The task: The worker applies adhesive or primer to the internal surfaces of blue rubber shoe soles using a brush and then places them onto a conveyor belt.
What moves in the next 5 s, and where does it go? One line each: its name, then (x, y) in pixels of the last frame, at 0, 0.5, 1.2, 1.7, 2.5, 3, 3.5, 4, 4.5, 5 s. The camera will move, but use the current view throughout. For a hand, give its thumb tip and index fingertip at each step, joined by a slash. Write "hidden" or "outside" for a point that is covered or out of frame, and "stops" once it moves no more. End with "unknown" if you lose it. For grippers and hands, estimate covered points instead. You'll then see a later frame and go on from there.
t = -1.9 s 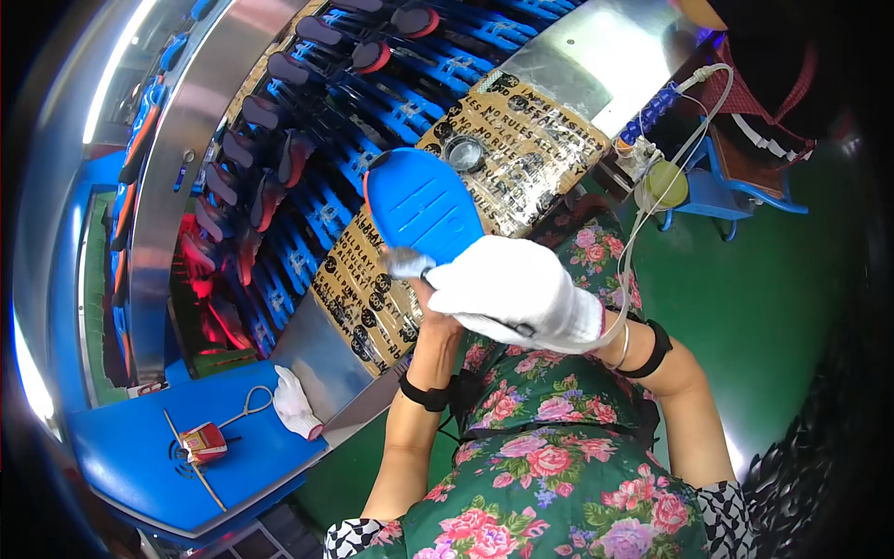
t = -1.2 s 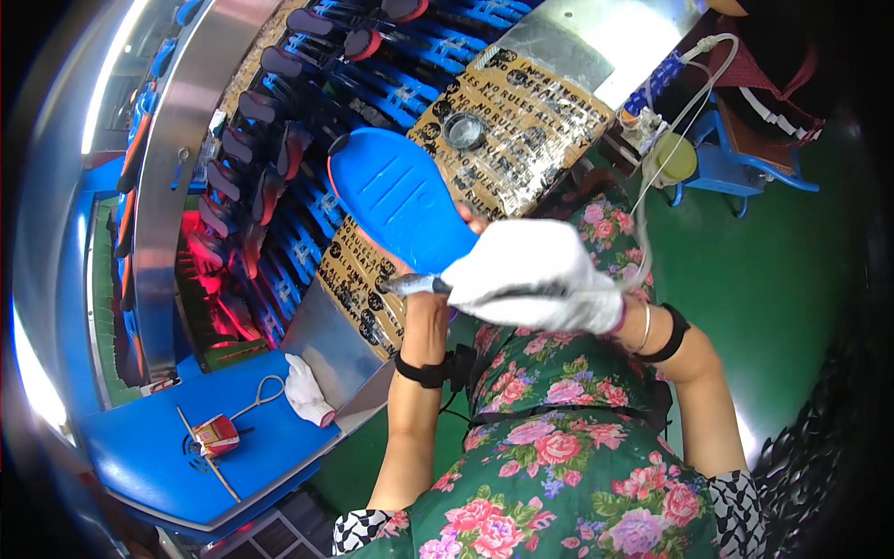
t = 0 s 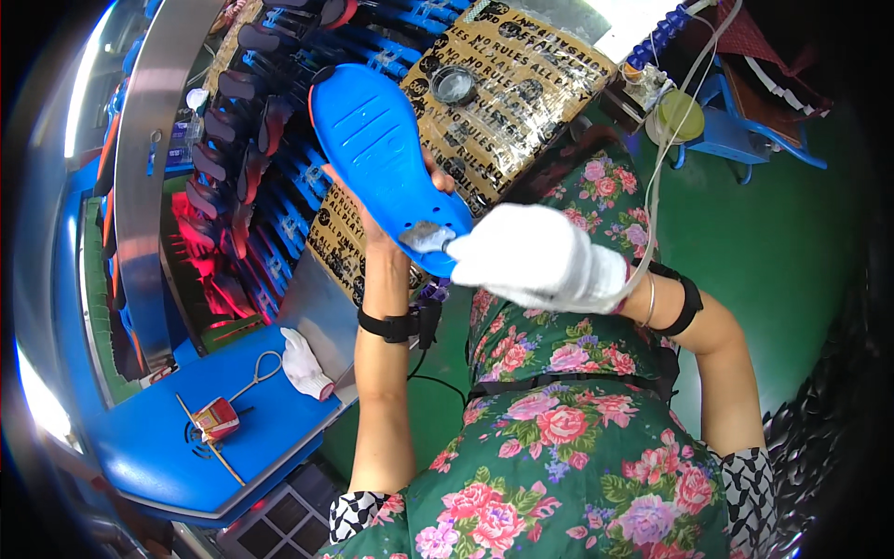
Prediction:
glue brush with feed tube: (455, 245) (451, 283) (463, 181) (438, 169) (414, 142) (411, 196) (433, 178) (438, 265) (444, 258) (452, 285)
blue rubber shoe sole: (387, 168) (415, 173) (396, 221) (432, 195) (441, 186) (408, 163) (385, 161) (375, 158) (388, 143) (411, 137)
left hand: (319, 174)/(408, 131) (335, 151)/(443, 138) (344, 242)/(388, 202) (382, 237)/(463, 175) (415, 209)/(467, 165) (378, 198)/(433, 132) (355, 188)/(421, 124) (339, 190)/(423, 123) (334, 188)/(426, 128) (343, 162)/(450, 130)
right hand: (482, 277)/(463, 271) (483, 297)/(465, 294) (485, 174)/(475, 162) (471, 178)/(457, 149) (457, 201)/(422, 176) (450, 231)/(436, 211) (468, 228)/(453, 211) (474, 271)/(460, 260) (478, 274)/(466, 266) (485, 303)/(468, 298)

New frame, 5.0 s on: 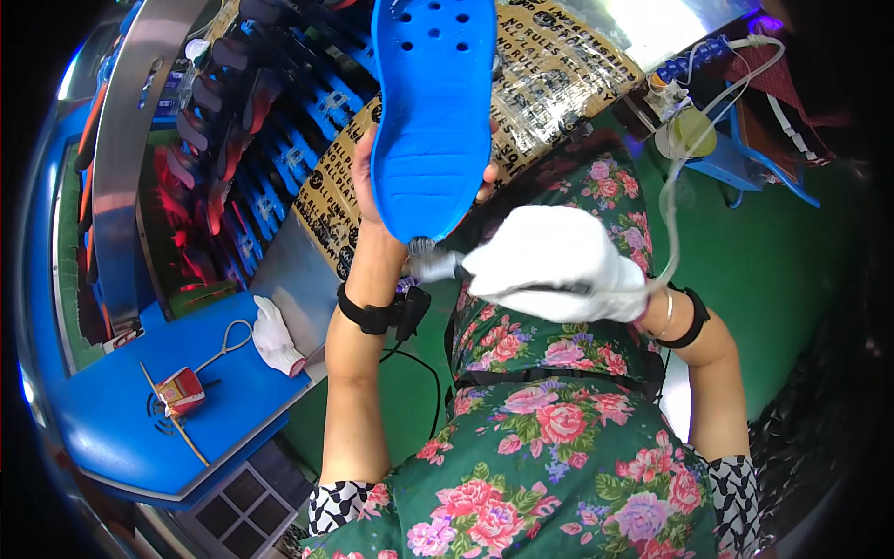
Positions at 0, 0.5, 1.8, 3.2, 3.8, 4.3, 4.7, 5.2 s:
glue brush with feed tube: (464, 266) (474, 277) (497, 177) (547, 91) (548, 83) (525, 80) (504, 80) (459, 93)
blue rubber shoe sole: (433, 105) (477, 122) (419, 113) hidden hidden hidden hidden hidden
blue rubber shoe sole: hidden hidden hidden hidden hidden hidden (222, 8) (447, 194)
left hand: (357, 120)/(472, 105) (399, 117)/(488, 120) (354, 126)/(439, 95) unknown
right hand: (496, 288)/(483, 280) (517, 291)/(493, 287) (536, 192)/(524, 171) (574, 91)/(568, 78) (565, 87)/(557, 77) (542, 80)/(533, 68) (521, 76)/(511, 65) (494, 103)/(479, 72)

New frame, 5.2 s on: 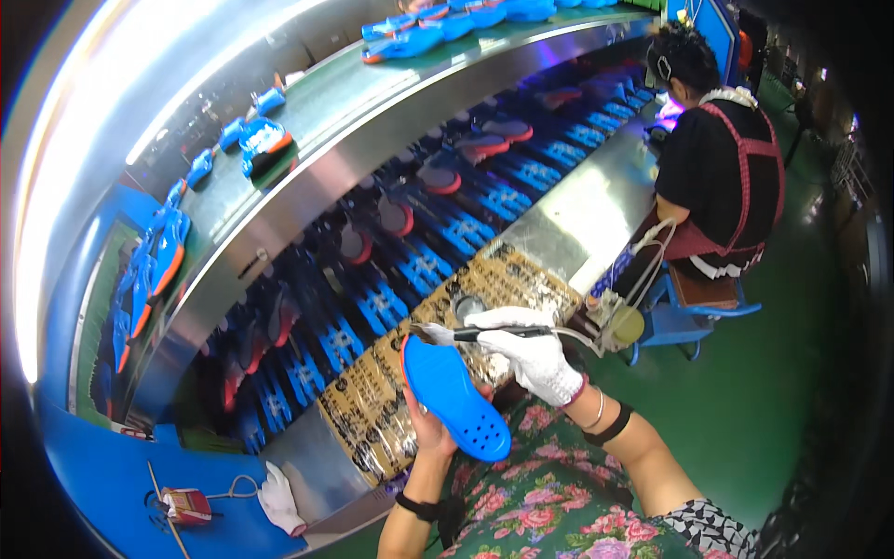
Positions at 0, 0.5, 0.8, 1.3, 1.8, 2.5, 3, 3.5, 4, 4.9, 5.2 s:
glue brush with feed tube: (467, 334) (448, 346) (444, 341) (438, 383) (449, 380) (457, 402) (462, 405) (466, 415) (464, 443) (475, 377) (474, 369)
blue rubber shoe sole: (453, 397) (449, 372) (450, 370) (440, 376) (435, 376) (422, 359) (414, 360) (419, 359) (436, 368) (438, 408) (449, 388)
left hand: (398, 389)/(455, 363) (382, 377)/(422, 338) (398, 385)/(439, 346) (388, 388)/(424, 353) (372, 380)/(427, 349) (361, 367)/(435, 342) (350, 361)/(410, 325) (354, 351)/(426, 330) (376, 340)/(457, 342) (390, 410)/(439, 393) (409, 414)/(461, 379)
right hand: (486, 340)/(478, 321) (467, 359)/(463, 340) (461, 381)/(444, 361) (467, 395)/(456, 381) (471, 410)/(463, 397) (476, 424)/(466, 414) (481, 415)/(478, 406) (480, 438)/(472, 429) (487, 463)/(473, 460) (493, 376)/(485, 365) (493, 375)/(487, 358)

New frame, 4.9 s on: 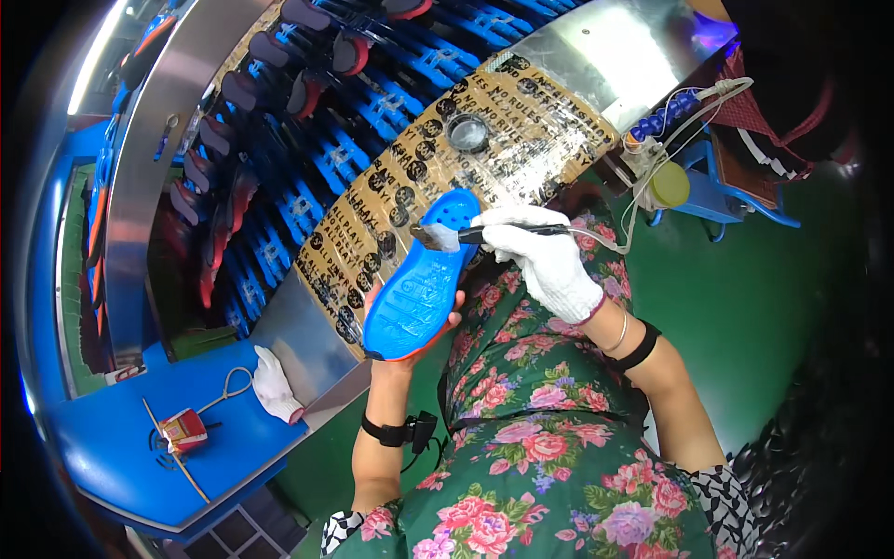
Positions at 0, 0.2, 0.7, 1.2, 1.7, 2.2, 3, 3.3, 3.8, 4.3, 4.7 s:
glue brush with feed tube: (472, 236) (466, 229) (447, 190) (445, 241) (465, 225) (455, 296) (471, 263) (471, 317) (464, 299) (489, 200) (593, 130)
blue rubber shoe sole: (425, 277) (434, 254) (454, 237) (446, 220) (409, 202) (401, 194) (426, 169) (438, 171) (440, 160) (438, 170) (170, 47)
left hand: (368, 280)/(429, 253) (385, 289)/(455, 236) (412, 265)/(480, 220) (423, 242)/(478, 202) (373, 219)/(448, 166) (356, 216)/(442, 161) (367, 186)/(460, 159) (374, 185)/(467, 166) (380, 171)/(462, 155) (393, 185)/(466, 165) (95, 166)/outside
right hand: (495, 235)/(486, 219) (494, 239)/(486, 213) (477, 245)/(450, 222) (477, 273)/(468, 263) (492, 264)/(486, 241) (481, 325)/(467, 316) (496, 285)/(495, 272) (502, 332)/(497, 323) (493, 310)/(488, 300) (514, 210)/(504, 193) (619, 138)/(616, 119)

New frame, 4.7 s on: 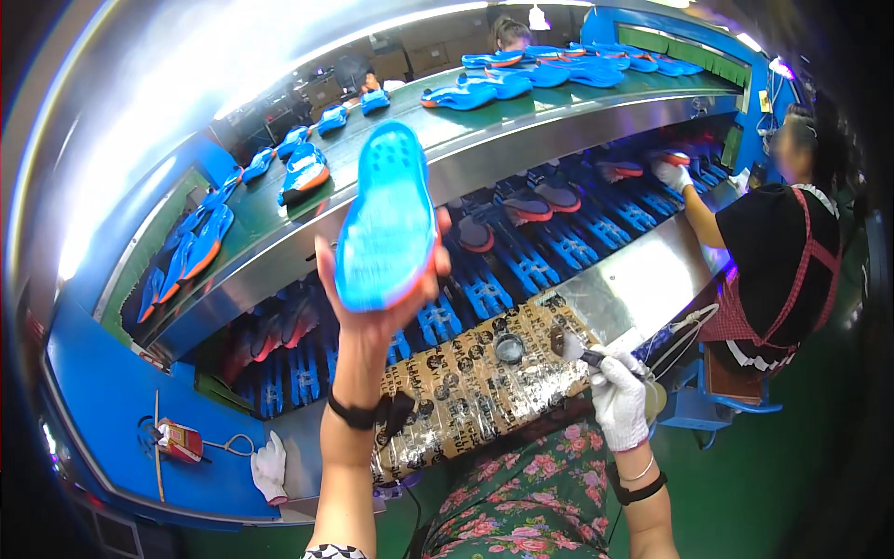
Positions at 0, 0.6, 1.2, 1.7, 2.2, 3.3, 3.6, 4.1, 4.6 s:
glue brush with feed tube: (592, 358) (548, 369) (552, 366) (567, 354) (515, 374) (498, 381) (495, 381) (487, 421) (484, 424)
blue rubber shoe sole: (387, 219) (354, 150) stops
blue rubber shoe sole: (458, 96) (458, 96) (468, 86) (434, 233) (495, 415) (488, 416) (475, 407) (471, 399) (456, 378)
left hand: (302, 244)/(422, 197) (449, 121)/(427, 104) (450, 86)/(432, 92) (415, 267)/(427, 241) (458, 404)/(501, 400) (435, 403)/(481, 383) (424, 393)/(477, 376) (420, 390)/(484, 378) (404, 373)/(480, 374)
right hand: (608, 364)/(609, 351) (565, 373)/(563, 364) (568, 367)/(566, 359) (582, 357)/(581, 348) (531, 387)/(530, 370) (506, 413)/(499, 397) (510, 412)/(502, 396) (507, 437)/(504, 429) (493, 449)/(491, 440)

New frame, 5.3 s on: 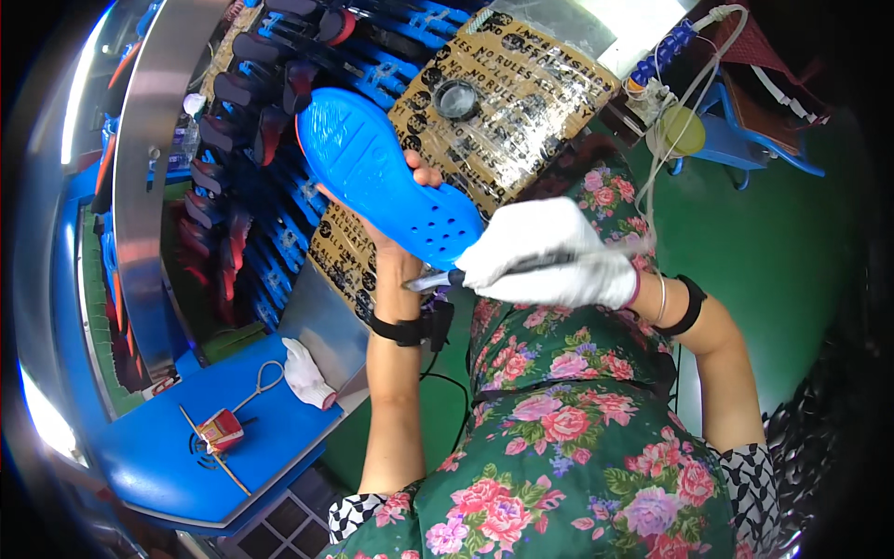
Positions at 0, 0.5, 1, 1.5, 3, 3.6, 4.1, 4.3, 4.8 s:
glue brush with feed tube: (458, 278) (462, 269) (475, 191) (442, 215) (418, 223) (432, 248) (443, 296) (440, 260) (445, 304)
blue rubber shoe sole: (386, 179) (413, 181) (391, 172) (431, 239) (382, 191) (372, 181) (380, 173) (388, 167) (404, 166)
left hand: (316, 195)/(391, 140) (334, 167)/(437, 141) (357, 177)/(384, 144) (385, 269)/(434, 220) (358, 219)/(419, 157) (331, 217)/(408, 146) (329, 211)/(412, 152) (329, 203)/(423, 153) (337, 195)/(425, 151)
right hand: (491, 289)/(481, 278) (492, 298)/(477, 296) (501, 187)/(488, 171) (466, 210)/(453, 197) (455, 242)/(440, 225) (465, 264)/(451, 250) (476, 307)/(460, 301) (474, 279)/(457, 271) (481, 317)/(467, 310)

